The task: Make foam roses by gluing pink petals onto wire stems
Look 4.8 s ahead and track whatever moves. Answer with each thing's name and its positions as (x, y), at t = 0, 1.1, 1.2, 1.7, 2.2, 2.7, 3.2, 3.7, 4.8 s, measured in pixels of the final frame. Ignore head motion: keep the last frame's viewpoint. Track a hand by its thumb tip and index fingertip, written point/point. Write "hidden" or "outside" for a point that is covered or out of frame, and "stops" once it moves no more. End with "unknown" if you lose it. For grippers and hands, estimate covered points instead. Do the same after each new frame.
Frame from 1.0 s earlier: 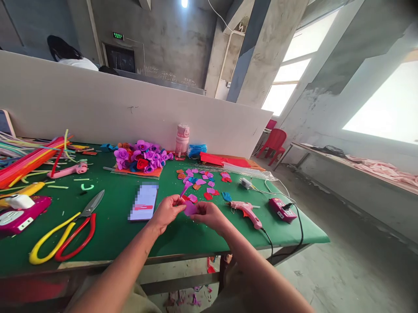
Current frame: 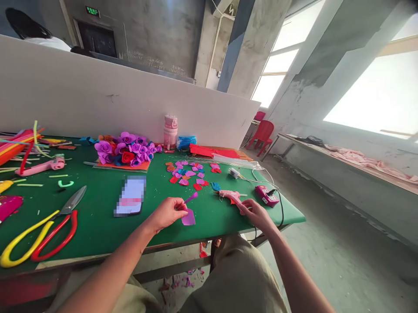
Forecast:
pink hot glue gun: (234, 198) (223, 205) (220, 207) (205, 214) (206, 214) (203, 215) stops
right hand: (240, 204)/(241, 207) (227, 212)/(223, 218) (223, 215)/(220, 220) (210, 224)/(210, 228) (212, 223)/(211, 229) (209, 223)/(209, 227) (209, 222)/(209, 226) (208, 223)/(211, 227) (207, 224)/(211, 229)

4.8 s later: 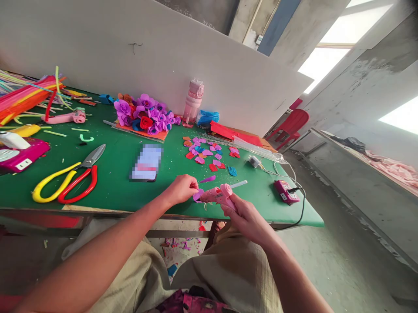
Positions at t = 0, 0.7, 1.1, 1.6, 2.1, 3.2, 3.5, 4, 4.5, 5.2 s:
pink-purple foam petal: (197, 195) (200, 195) (200, 194) (200, 196) (200, 196) (199, 196) (199, 195) (201, 196) (201, 196) (203, 165)
wire stem with purple bud: (206, 180) (207, 180) (207, 180) (207, 181) (207, 181) (207, 181) (207, 181) (206, 179) (198, 164) (195, 155)
pink hot glue gun: (220, 196) (225, 194) (226, 194) (228, 195) (228, 196) (225, 197) (224, 197) (241, 195) (252, 187) (255, 188)
left hand: (196, 190)/(197, 195) (197, 191)/(198, 195) (197, 191)/(197, 195) (197, 191)/(198, 195) (196, 191)/(198, 195) (197, 191)/(197, 195) (197, 191)/(198, 195) (201, 190)/(198, 193) (200, 180)/(196, 183) (190, 165)/(191, 168)
right hand: (224, 205)/(226, 211) (228, 202)/(230, 208) (229, 202)/(227, 203) (232, 204)/(231, 208) (232, 205)/(231, 206) (231, 206)/(226, 206) (229, 206)/(224, 204) (246, 199)/(244, 210) (251, 184)/(256, 188) (209, 160)/(202, 165)

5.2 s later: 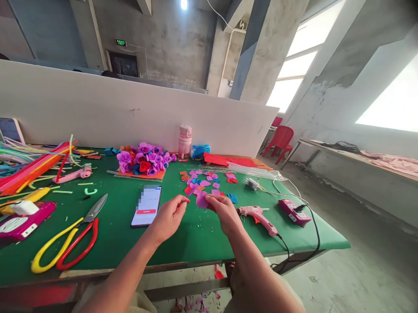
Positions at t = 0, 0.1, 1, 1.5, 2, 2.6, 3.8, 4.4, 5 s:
wire stem with purple bud: (191, 193) (194, 193) (200, 207) (199, 209) (199, 209) (199, 211) (199, 210) (199, 207) (192, 207)
left hand: (188, 203)/(190, 206) (187, 203)/(191, 206) (202, 211)/(199, 215) (201, 210)/(197, 214) (199, 211)/(197, 214) (201, 211)/(198, 215) (200, 212)/(198, 216) (204, 212)/(200, 213) (194, 206)/(194, 205)
right hand: (205, 196)/(200, 201) (209, 194)/(204, 198) (210, 195)/(202, 203) (210, 195)/(203, 201) (210, 196)/(202, 202) (209, 196)/(201, 201) (209, 197)/(201, 202) (199, 208)/(198, 199) (196, 212)/(196, 204)

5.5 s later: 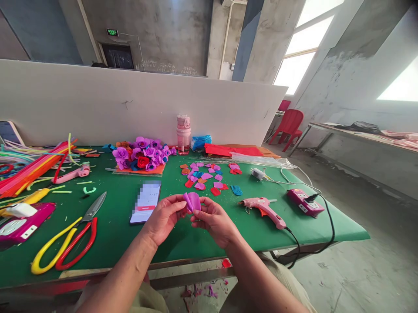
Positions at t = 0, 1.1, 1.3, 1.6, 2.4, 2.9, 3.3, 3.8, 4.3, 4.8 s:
left hand: (187, 201)/(190, 199) (185, 205)/(187, 201) (186, 205)/(186, 201) (185, 205)/(185, 199) (182, 198)/(183, 193) (190, 204)/(194, 200) stops
right hand: (193, 211)/(194, 204) (189, 212)/(190, 211) (190, 212)/(190, 211) (191, 212)/(190, 210) (192, 211)/(191, 208) (193, 211)/(193, 207) (192, 211)/(193, 208) (189, 211)/(191, 210) (191, 209)/(192, 209) (191, 208)/(194, 207)

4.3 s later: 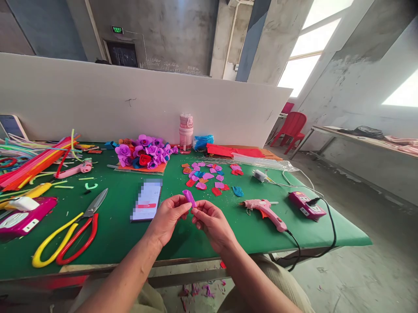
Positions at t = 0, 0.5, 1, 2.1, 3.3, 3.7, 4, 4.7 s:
pink-purple foam petal: (190, 198) (191, 197) (189, 196) (194, 195) (190, 199) (188, 205) (195, 206) (195, 194)
left hand: (193, 204)/(193, 204) (192, 201)/(193, 201) (194, 201)/(194, 202) (198, 206)/(199, 204) (197, 210)/(192, 213) (196, 217)/(194, 216) (202, 217)/(199, 218) (203, 203)/(201, 206)
right hand: (192, 208)/(194, 208) (193, 207)/(195, 206) (194, 207)/(195, 206) (197, 209)/(195, 210) (193, 214)/(191, 215) (195, 215)/(192, 218) (200, 216)/(197, 220) (213, 216)/(207, 216)

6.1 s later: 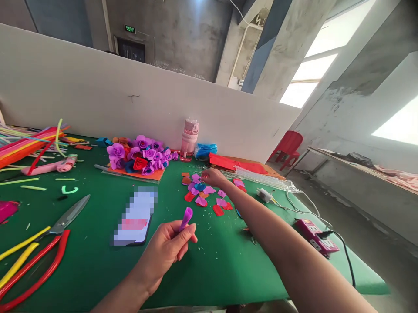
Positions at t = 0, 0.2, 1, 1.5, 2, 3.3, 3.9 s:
right hand: (199, 181)/(199, 181) (194, 187)/(194, 186) (190, 188)/(189, 187) (196, 182)/(199, 185) (207, 186)/(209, 189) (207, 191)/(205, 192) (224, 181)/(224, 185)

